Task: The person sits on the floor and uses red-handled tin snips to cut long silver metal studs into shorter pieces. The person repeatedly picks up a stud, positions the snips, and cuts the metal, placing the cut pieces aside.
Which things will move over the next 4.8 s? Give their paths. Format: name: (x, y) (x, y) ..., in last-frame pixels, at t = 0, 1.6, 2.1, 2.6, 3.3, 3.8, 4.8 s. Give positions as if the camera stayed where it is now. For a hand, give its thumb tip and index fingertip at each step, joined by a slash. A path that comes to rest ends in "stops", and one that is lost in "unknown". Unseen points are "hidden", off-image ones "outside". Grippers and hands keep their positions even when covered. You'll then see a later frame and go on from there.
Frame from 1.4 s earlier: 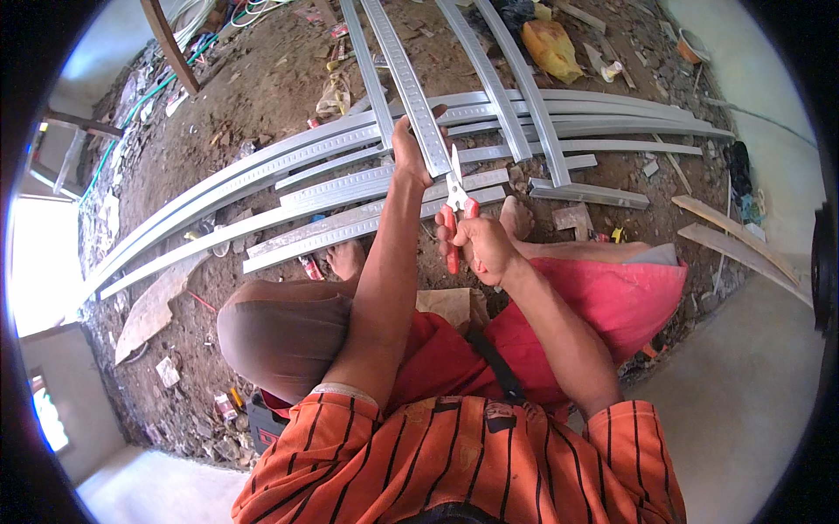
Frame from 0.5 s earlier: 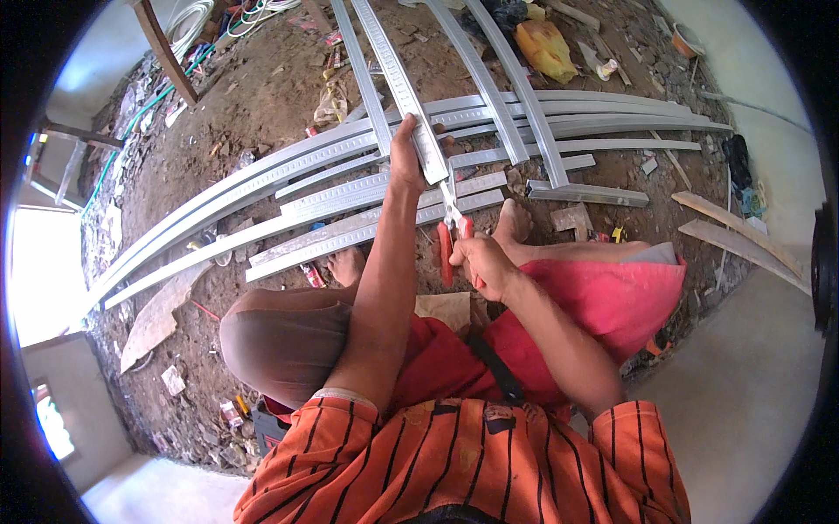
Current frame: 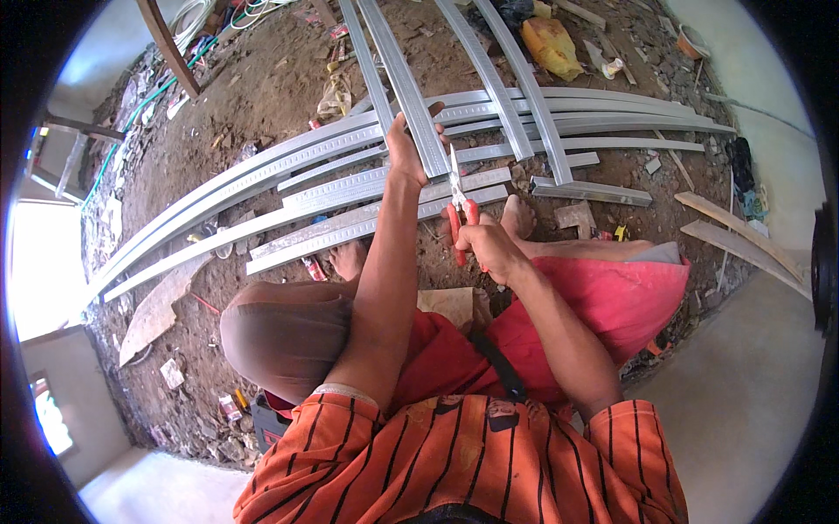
red-handled tin snips: (460, 204) (454, 224) (479, 163) (451, 118) (486, 89) (450, 155) (525, 57)
long silver metal stud: (406, 85) (362, 7) (367, 22) (374, 23) (378, 17) (405, 16) (391, 10)
left hand: (413, 112)/(436, 106) (396, 98)/(424, 98) (387, 96)/(412, 86) (387, 80)/(417, 73) (386, 71)/(424, 74) (463, 97)/(469, 88) (419, 62)/(453, 67)
right hand: (458, 238)/(446, 225) (456, 262)/(438, 247) (463, 206)/(467, 184) (430, 159)/(443, 118) (470, 136)/(473, 104) (489, 163)/(478, 129) (502, 95)/(507, 59)

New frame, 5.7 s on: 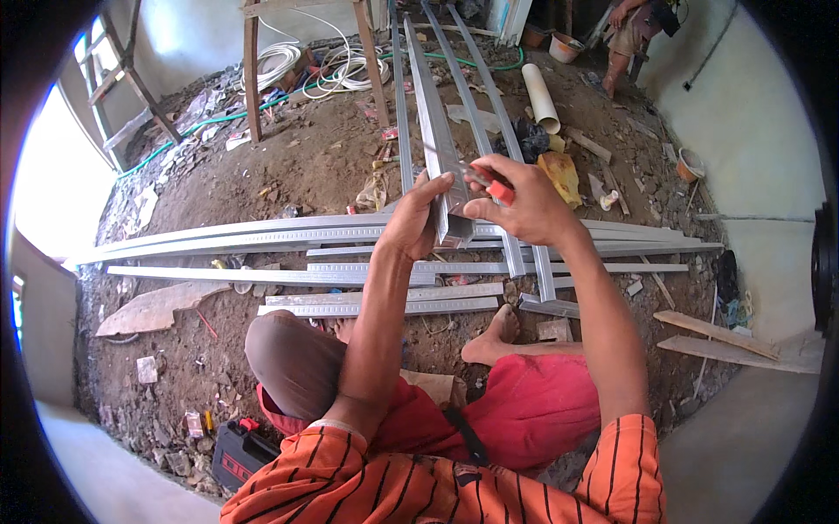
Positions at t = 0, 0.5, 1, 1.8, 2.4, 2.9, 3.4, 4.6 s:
red-handled tin snips: (486, 183) (510, 217) (497, 239) (488, 239) (476, 241) (456, 229) (453, 227) (531, 222)
left hand: (446, 177)/(459, 173) (434, 184)/(464, 183) (431, 165)/(451, 187) (428, 164)/(448, 180) (417, 163)/(454, 171) (402, 159)/(448, 152) (401, 158)/(445, 152) (407, 156)/(449, 155)
right hand: (471, 211)/(478, 174) (498, 241)/(503, 220) (507, 257)/(510, 222) (499, 255)/(502, 227) (485, 260)/(488, 223) (460, 249)/(465, 213) (460, 247)/(463, 211) (492, 236)/(497, 219)

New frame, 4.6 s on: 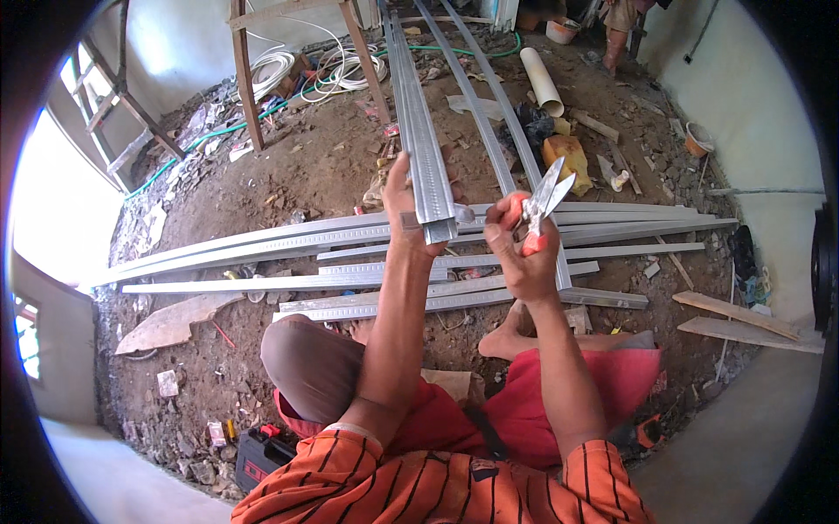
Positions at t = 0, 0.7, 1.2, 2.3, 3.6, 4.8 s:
red-handled tin snips: (535, 212) (492, 219) (487, 225) (507, 211) (538, 217) (545, 231)
long silver metal stud: (418, 124) (420, 129) (422, 129) (432, 137) (438, 137) (425, 99)
left hand: (401, 153)/(445, 148) (438, 168)/(448, 160) (438, 168)/(448, 161) (468, 181)/(468, 177) (445, 170)/(472, 176) (429, 165)/(457, 166)
right hand: (495, 230)/(499, 211) (511, 235)/(502, 203) (504, 245)/(493, 213) (546, 208)/(523, 182) (538, 231)/(528, 201) (543, 252)/(545, 223)

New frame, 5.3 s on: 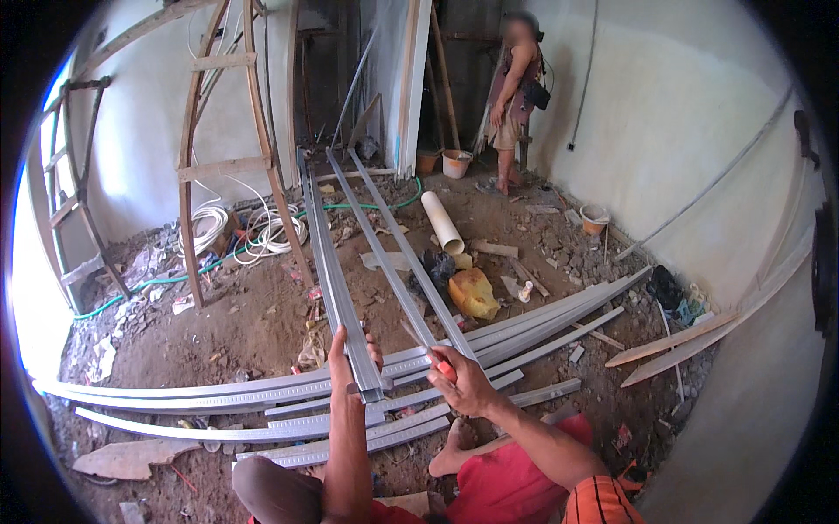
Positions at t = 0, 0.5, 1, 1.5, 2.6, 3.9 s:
red-handled tin snips: (437, 359) (436, 343) (498, 377) (501, 377) (508, 353) (524, 318)
long silver metal stud: (330, 272) (337, 279) (355, 280) (351, 289) (348, 276) (331, 265)
left hand: (340, 328)/(363, 330) (352, 337)/(379, 345) (365, 330)/(393, 333) (350, 331)/(376, 331) (352, 335)/(379, 322) (347, 333)/(369, 327)
right hand: (431, 377)/(433, 351) (452, 359)/(451, 346) (495, 385)/(508, 384) (505, 385)/(518, 384) (509, 365)/(517, 359) (523, 335)/(528, 333)

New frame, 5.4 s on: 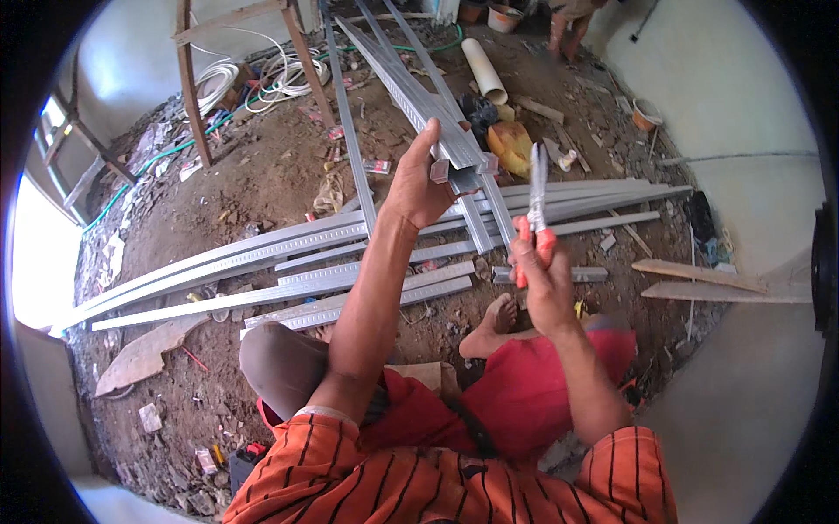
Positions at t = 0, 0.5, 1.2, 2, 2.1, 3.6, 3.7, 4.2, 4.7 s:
red-handled tin snips: (536, 220) (528, 259) (528, 279) (535, 279) (535, 281) (632, 243) (637, 249) (645, 262) (650, 272)
long silver metal stud: (413, 98) (435, 117) (454, 146) (484, 184) (484, 185) (375, 147) (383, 147) stops
left hand: (432, 121)/(469, 125) (482, 167)/(496, 172) (495, 190)/(512, 191) (506, 204)/(512, 205) (506, 204)/(511, 205) (424, 286)/(400, 276) (427, 285)/(406, 276) (425, 289)/(411, 283) (419, 275)/(393, 264)
right hand: (519, 246)/(514, 230) (512, 279)/(520, 263) (521, 299)/(538, 285) (528, 302)/(528, 305) (527, 302)/(527, 305) (617, 261)/(608, 234) (621, 265)/(616, 239) (635, 280)/(624, 256) (638, 288)/(634, 263)

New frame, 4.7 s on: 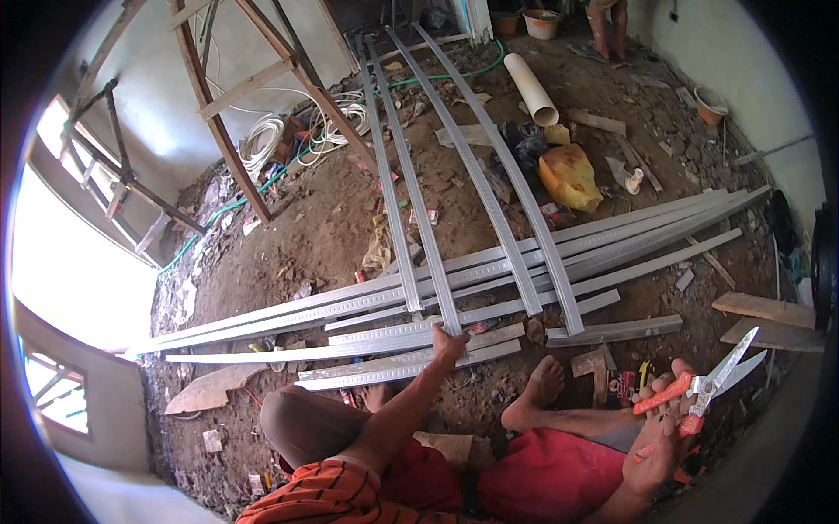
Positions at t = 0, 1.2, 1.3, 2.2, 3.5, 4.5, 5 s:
red-handled tin snips: (700, 388) (708, 410) (709, 410) (689, 392) (684, 360) (652, 352) (667, 359)
long silver metal stud: (476, 170) (473, 165) (466, 160) (438, 166) (405, 199) (404, 188) (412, 186)
left hand: (468, 337)/(442, 324) (530, 293)/(522, 295) (529, 285)/(526, 288) (494, 276)/(494, 279) (438, 290)/(477, 286) (459, 301)/(474, 302) (476, 301)/(483, 306)
right hand: (670, 421)/(686, 365) (651, 447)/(686, 385) (652, 456)/(675, 387) (672, 435)/(679, 366) (670, 399)/(678, 352) (635, 393)/(646, 348) (662, 391)/(647, 345)

